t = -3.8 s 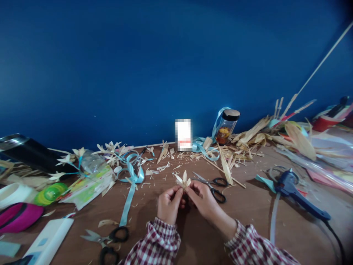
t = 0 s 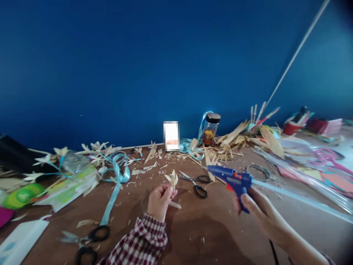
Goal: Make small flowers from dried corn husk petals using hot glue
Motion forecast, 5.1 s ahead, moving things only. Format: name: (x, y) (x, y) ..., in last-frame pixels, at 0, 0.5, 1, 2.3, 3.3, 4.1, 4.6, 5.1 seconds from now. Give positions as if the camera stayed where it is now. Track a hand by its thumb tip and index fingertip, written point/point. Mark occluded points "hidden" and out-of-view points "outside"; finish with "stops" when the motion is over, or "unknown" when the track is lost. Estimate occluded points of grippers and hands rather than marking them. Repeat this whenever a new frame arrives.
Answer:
blue hot glue gun: (237, 181) (204, 192) stops
right hand: (241, 195)/(238, 206) (209, 204)/(213, 215) (208, 205)/(204, 203) (211, 210)/(210, 192) (211, 209)/(208, 194) (210, 209)/(207, 193) (210, 208)/(206, 192) (209, 206)/(204, 199)

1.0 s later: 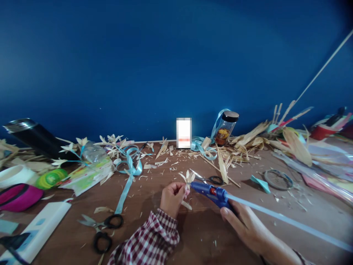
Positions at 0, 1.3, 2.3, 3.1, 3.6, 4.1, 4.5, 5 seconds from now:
right hand: (223, 209)/(218, 205) (225, 213)/(224, 195) (226, 212)/(222, 196) (224, 212)/(220, 195) (224, 211)/(219, 194) (224, 209)/(218, 201) (225, 209)/(219, 197) (226, 210)/(222, 209)

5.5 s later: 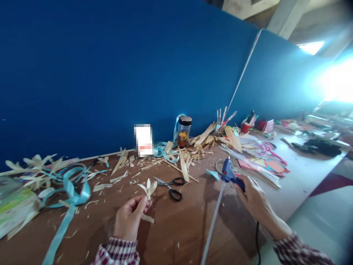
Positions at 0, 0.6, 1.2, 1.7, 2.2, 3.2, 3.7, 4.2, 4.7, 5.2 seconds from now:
small corn husk flower: (148, 190) (144, 190) (140, 190) (141, 189) (143, 189) stops
corn husk petal: (148, 219) (148, 219) (166, 216) (146, 188) (149, 186) (150, 186) hidden hidden hidden hidden
left hand: (147, 196)/(147, 198) (144, 195)/(146, 198) (140, 195)/(142, 198) (142, 197)/(143, 198) (143, 197)/(145, 197) (144, 198)/(146, 198) (145, 198)/(146, 198) stops
right hand: (235, 184)/(235, 177) (174, 206)/(170, 209) (175, 210)/(173, 214) (142, 195)/(146, 197) (143, 195)/(147, 197) (144, 194)/(149, 193) (145, 193)/(147, 197) (146, 193)/(148, 198) (146, 196)/(147, 200) (148, 195)/(148, 200)

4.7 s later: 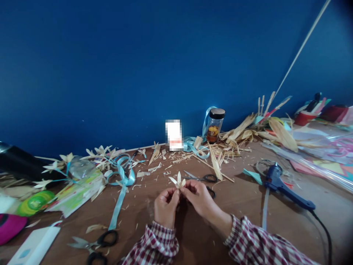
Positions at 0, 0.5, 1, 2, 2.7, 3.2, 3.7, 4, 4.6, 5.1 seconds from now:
left hand: (179, 190)/(179, 191) (180, 191)/(181, 191) (173, 187)/(172, 185) (180, 191)/(180, 191) (181, 190)/(180, 191) (182, 192)/(182, 189) (181, 193)/(183, 195) (179, 192)/(180, 194) stops
right hand: (180, 187)/(181, 191) (182, 187)/(182, 191) (182, 185)/(185, 191) (181, 187)/(182, 191) (180, 191)/(181, 191) (182, 191)/(189, 184) (183, 190)/(190, 186) (186, 189)/(185, 186) (184, 186)/(184, 183) (188, 182)/(191, 175)

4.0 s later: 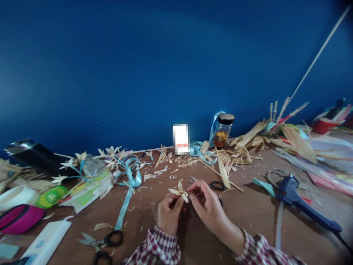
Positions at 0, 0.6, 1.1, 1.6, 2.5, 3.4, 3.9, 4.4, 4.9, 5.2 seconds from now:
small corn husk flower: (180, 193) (185, 194) (183, 192) (182, 190) (179, 191) (184, 192) (185, 193) (185, 193) (186, 189) (186, 188)
right hand: (192, 195)/(191, 192) (190, 192)/(190, 189) (195, 188)/(197, 181) (194, 197)/(191, 196) (191, 197)/(185, 197) (191, 198)/(183, 195) (191, 198)/(185, 200) (191, 198)/(187, 200) (191, 194)/(188, 198) (191, 195)/(189, 197)

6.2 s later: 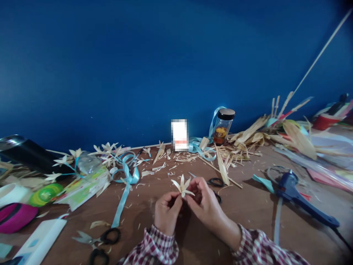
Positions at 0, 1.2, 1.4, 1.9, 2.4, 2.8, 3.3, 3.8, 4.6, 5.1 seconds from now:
left hand: (183, 196)/(184, 197) (185, 197)/(186, 199) (185, 197)/(187, 197) (187, 200)/(187, 194) (190, 202)/(187, 192) (186, 196)/(186, 193) (184, 194)/(183, 195) (183, 196)/(182, 197) (184, 193)/(183, 194) (186, 197)/(184, 196)
right hand: (187, 195)/(190, 188) (186, 194)/(192, 188) (185, 193)/(189, 188) (187, 193)/(187, 196) (187, 191)/(188, 193) (187, 192)/(186, 193) (188, 190)/(185, 192) (188, 194)/(185, 197) (197, 183)/(196, 190) (191, 187)/(191, 196)

